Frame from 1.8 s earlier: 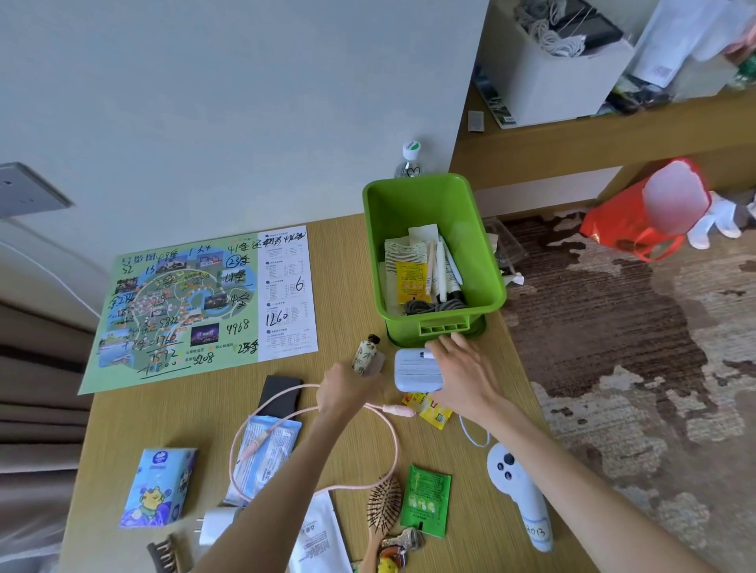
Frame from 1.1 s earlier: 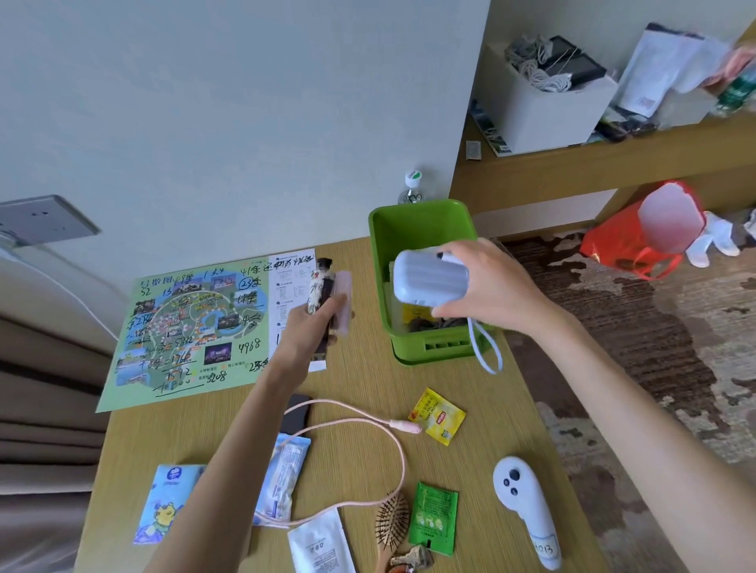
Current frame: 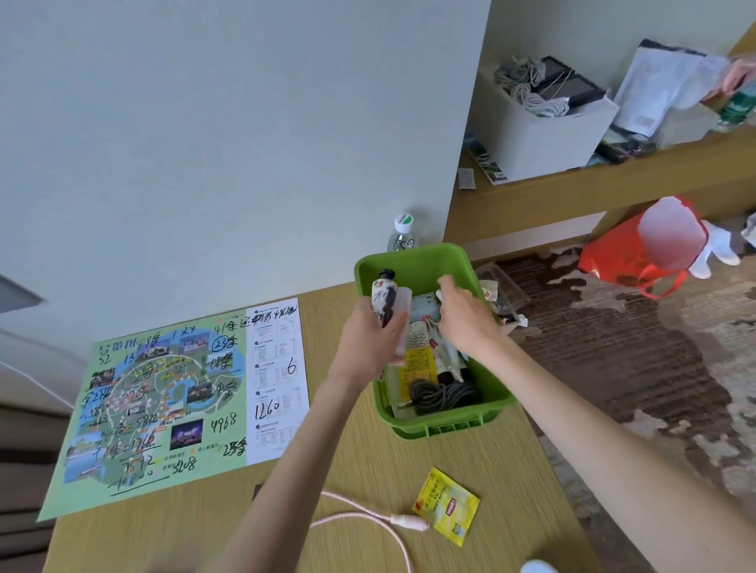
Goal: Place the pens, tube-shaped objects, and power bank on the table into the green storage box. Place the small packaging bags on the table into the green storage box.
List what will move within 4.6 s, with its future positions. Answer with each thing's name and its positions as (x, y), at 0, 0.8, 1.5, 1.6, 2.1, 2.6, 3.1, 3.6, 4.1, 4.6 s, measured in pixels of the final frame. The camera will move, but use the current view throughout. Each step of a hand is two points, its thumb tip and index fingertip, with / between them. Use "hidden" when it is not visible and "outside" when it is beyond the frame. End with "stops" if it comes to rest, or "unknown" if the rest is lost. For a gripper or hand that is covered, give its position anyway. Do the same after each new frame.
bunch of small cosmetic tubes: (389, 310) (437, 349) (431, 373) stops
yellow tea packet: (446, 506) (446, 506) (446, 506) (446, 506) (459, 518) outside outside outside outside outside
left hand: (405, 307)/(389, 314) (423, 339)/(411, 337) (334, 474)/(342, 469) (343, 518)/(351, 515) outside outside outside/(383, 569) outside outside outside
right hand: (454, 312)/(444, 286) (480, 340)/(488, 298) (458, 475)/(443, 448) (453, 510)/(441, 484) (447, 545)/(474, 496) outside outside outside outside outside

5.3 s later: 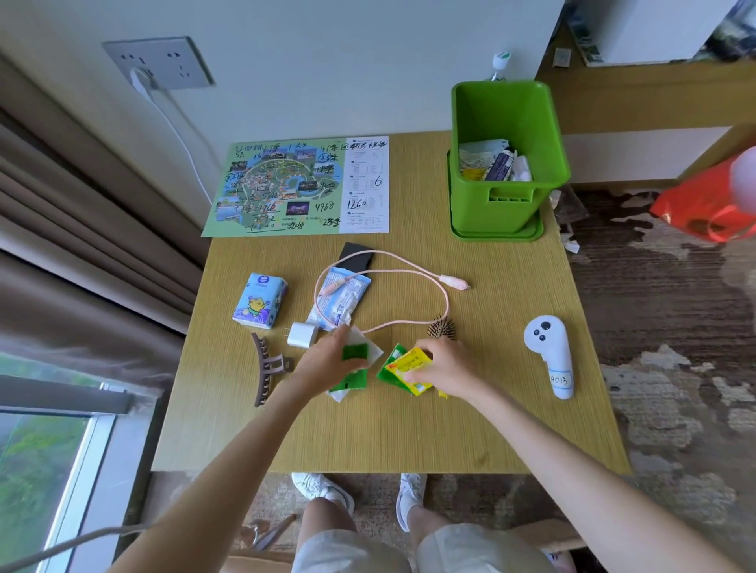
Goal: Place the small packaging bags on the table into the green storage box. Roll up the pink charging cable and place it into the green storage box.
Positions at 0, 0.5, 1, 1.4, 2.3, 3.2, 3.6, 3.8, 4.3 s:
yellow tea packet: (412, 370) (456, 207) (510, 113) (476, 146) hidden hidden hidden hidden hidden
dark green sachet: (352, 367) (377, 220) (429, 126) (483, 108) (476, 145) stops
white sachet: (360, 353) (373, 230) (424, 154) (479, 132) (490, 159) stops
green Lipton tea packet: (396, 366) (444, 190) (505, 112) hidden hidden hidden hidden hidden hidden
pink charging cable: (385, 289) (385, 289) (385, 289) (385, 289) (385, 289) (382, 290) (372, 291) (373, 288) (378, 244)
white charger plug: (302, 334) (302, 334) (302, 334) (302, 334) (302, 334) (303, 329) (306, 334) (302, 319) (300, 181)
left hand: (365, 361)/(351, 337) (376, 198)/(359, 204) (417, 88)/(411, 111) (471, 70)/(463, 82) (346, 199)/(347, 205) (320, 332)/(308, 314) (310, 342)/(309, 317) (313, 324)/(303, 307) (320, 192)/(302, 168)
right hand: (403, 378)/(415, 371) (441, 206)/(446, 196) (505, 109)/(513, 116) (518, 82)/(507, 103) (426, 151)/(424, 139) (356, 273)/(354, 272) (355, 252)/(344, 258) (343, 249)/(340, 251) (338, 146)/(341, 152)

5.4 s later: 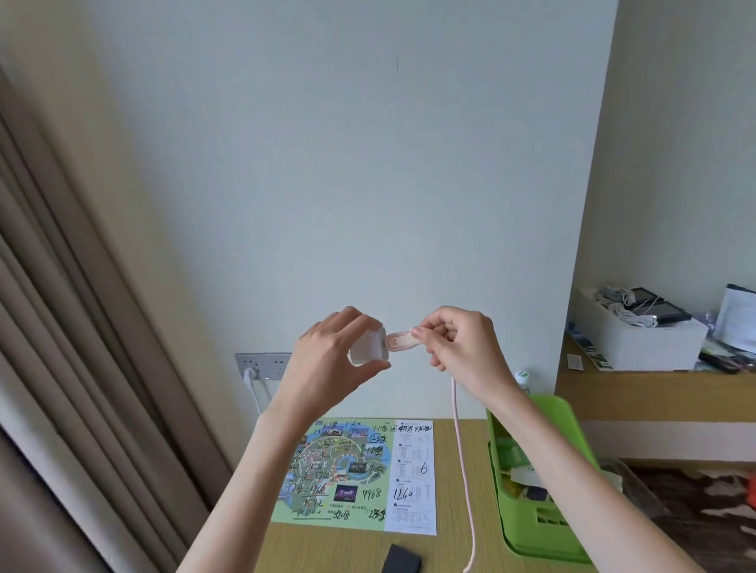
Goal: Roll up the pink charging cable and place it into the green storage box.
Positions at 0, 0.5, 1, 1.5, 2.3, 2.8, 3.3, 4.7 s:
pink charging cable: (458, 437) (462, 430) (424, 293) (405, 319) (358, 336) (374, 336) (398, 329) (427, 292)
white charger plug: (369, 346) (374, 338) (312, 321) (361, 322) (302, 313) (325, 349) (368, 365) (411, 333)
left hand: (388, 363)/(379, 330) (390, 346)/(391, 316) (332, 300)/(324, 295) (387, 279)/(390, 294) (293, 288)/(299, 291) (339, 318)/(338, 331) (393, 305)/(398, 353) (425, 289)/(428, 309)
right hand: (415, 330)/(420, 337) (407, 316)/(410, 317) (429, 301)/(419, 320) (386, 313)/(407, 339) (386, 347)/(405, 373) (402, 314)/(391, 330) (406, 297)/(419, 303) (425, 306)/(430, 340)

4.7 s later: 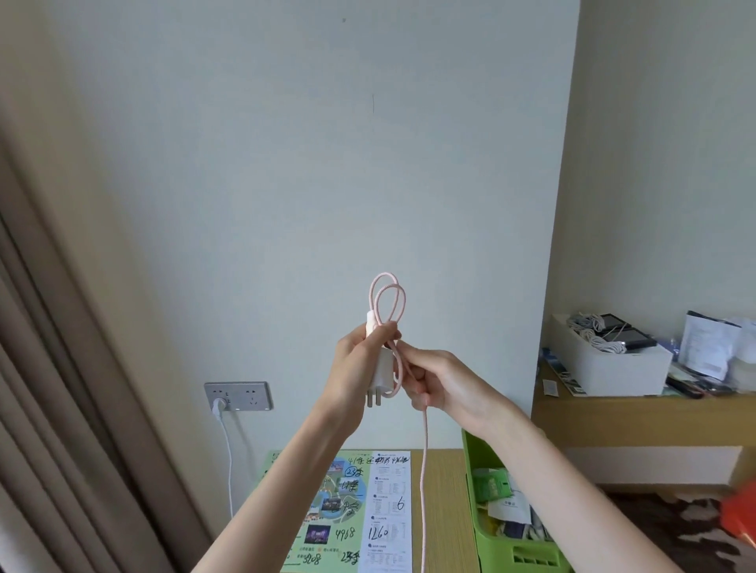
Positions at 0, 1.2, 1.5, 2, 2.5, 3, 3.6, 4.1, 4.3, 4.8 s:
pink charging cable: (392, 331) (372, 371) (404, 384) (422, 402) (369, 342) (383, 351) (371, 346) (417, 382) (423, 397) (421, 389)
white charger plug: (379, 370) (348, 396) (373, 425) (380, 444) (351, 389) (376, 394) (366, 389) (372, 431) stops
left hand: (395, 323)/(398, 344) (358, 356)/(358, 377) (407, 375)/(394, 409) (428, 398)/(409, 432) (367, 340)/(371, 368) (384, 344)/(398, 363) (379, 339)/(385, 359) (417, 391)/(409, 408) (422, 405)/(411, 423) (429, 401)/(422, 410)
right hand: (394, 342)/(400, 376) (431, 375)/(428, 384) (417, 362)/(420, 367) (413, 374)/(425, 363) (453, 364)/(440, 378) (414, 368)/(410, 392) (416, 394)/(415, 398) (408, 361)/(408, 355) (409, 373)/(408, 372) (405, 363)/(405, 363)

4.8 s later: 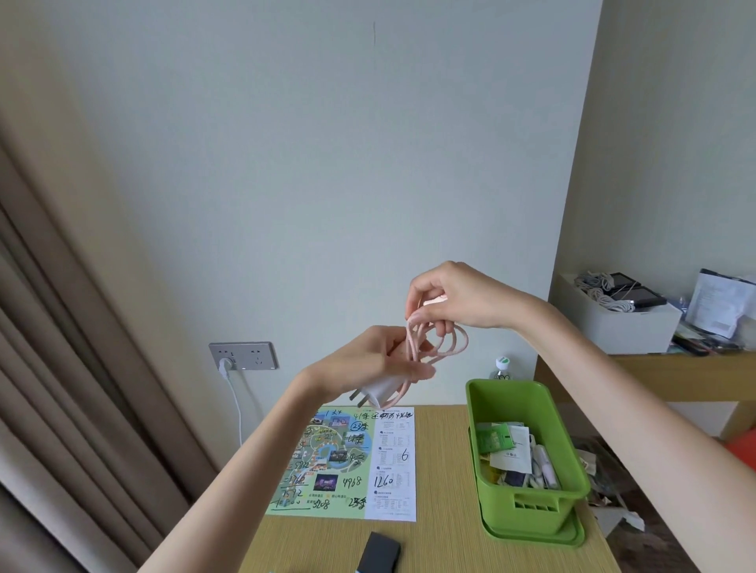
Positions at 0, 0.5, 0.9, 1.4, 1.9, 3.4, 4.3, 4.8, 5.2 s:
pink charging cable: (428, 345) (425, 311) (401, 309) (402, 313) (417, 338) (466, 407) (504, 397) (503, 409) (483, 412)
white charger plug: (378, 389) (378, 366) (375, 359) (371, 369) (392, 394) (427, 431) (506, 440) (501, 438) (485, 443)
left hand: (436, 357)/(428, 366) (428, 331)/(425, 331) (407, 306)/(400, 315) (412, 324)/(401, 321) (438, 337)/(424, 341) (473, 419)/(476, 412) (510, 395)/(505, 408) (475, 399)/(468, 393) (469, 413)/(468, 406)
right hand: (411, 319)/(411, 318) (432, 319)/(420, 313) (417, 328)/(416, 331) (432, 318)/(419, 320) (425, 316)/(429, 315) (473, 400)/(487, 388) (507, 424)/(505, 424) (493, 432)/(500, 436) (483, 440)/(494, 423)

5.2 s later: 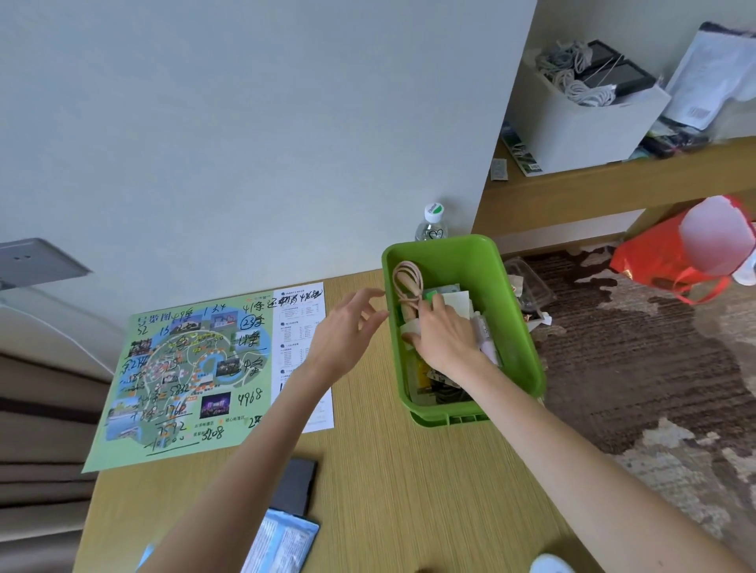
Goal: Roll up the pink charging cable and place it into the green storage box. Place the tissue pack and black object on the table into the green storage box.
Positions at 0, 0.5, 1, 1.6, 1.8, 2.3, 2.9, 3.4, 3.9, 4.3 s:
blue and white wet wipe packet: (280, 543) (280, 543) outside outside outside (204, 570) (319, 356) (389, 315) (462, 371) (478, 368)
blue cartoon tissue pack: outside outside outside outside outside outside (243, 385) (357, 336) hidden hidden
flat black rectangular case: (294, 486) (294, 486) (292, 501) (317, 482) (315, 505) (322, 482) (473, 313) (450, 380) hidden hidden
left hand: (386, 307)/(384, 293) (265, 468)/(260, 462) (289, 568)/(250, 538) (166, 567)/outside outside (218, 553)/(177, 571) (334, 343)/(314, 337) (399, 301)/(391, 297) (482, 368)/(468, 332) (490, 367)/(470, 337)
right hand: (408, 328)/(423, 300) (322, 437)/(315, 429) (308, 509)/(271, 493) (317, 509)/(310, 456) (314, 537)/(311, 479) (313, 486)/(317, 467) (476, 307)/(481, 295) (459, 376)/(471, 370) (512, 330)/(518, 294) (513, 327)/(521, 292)

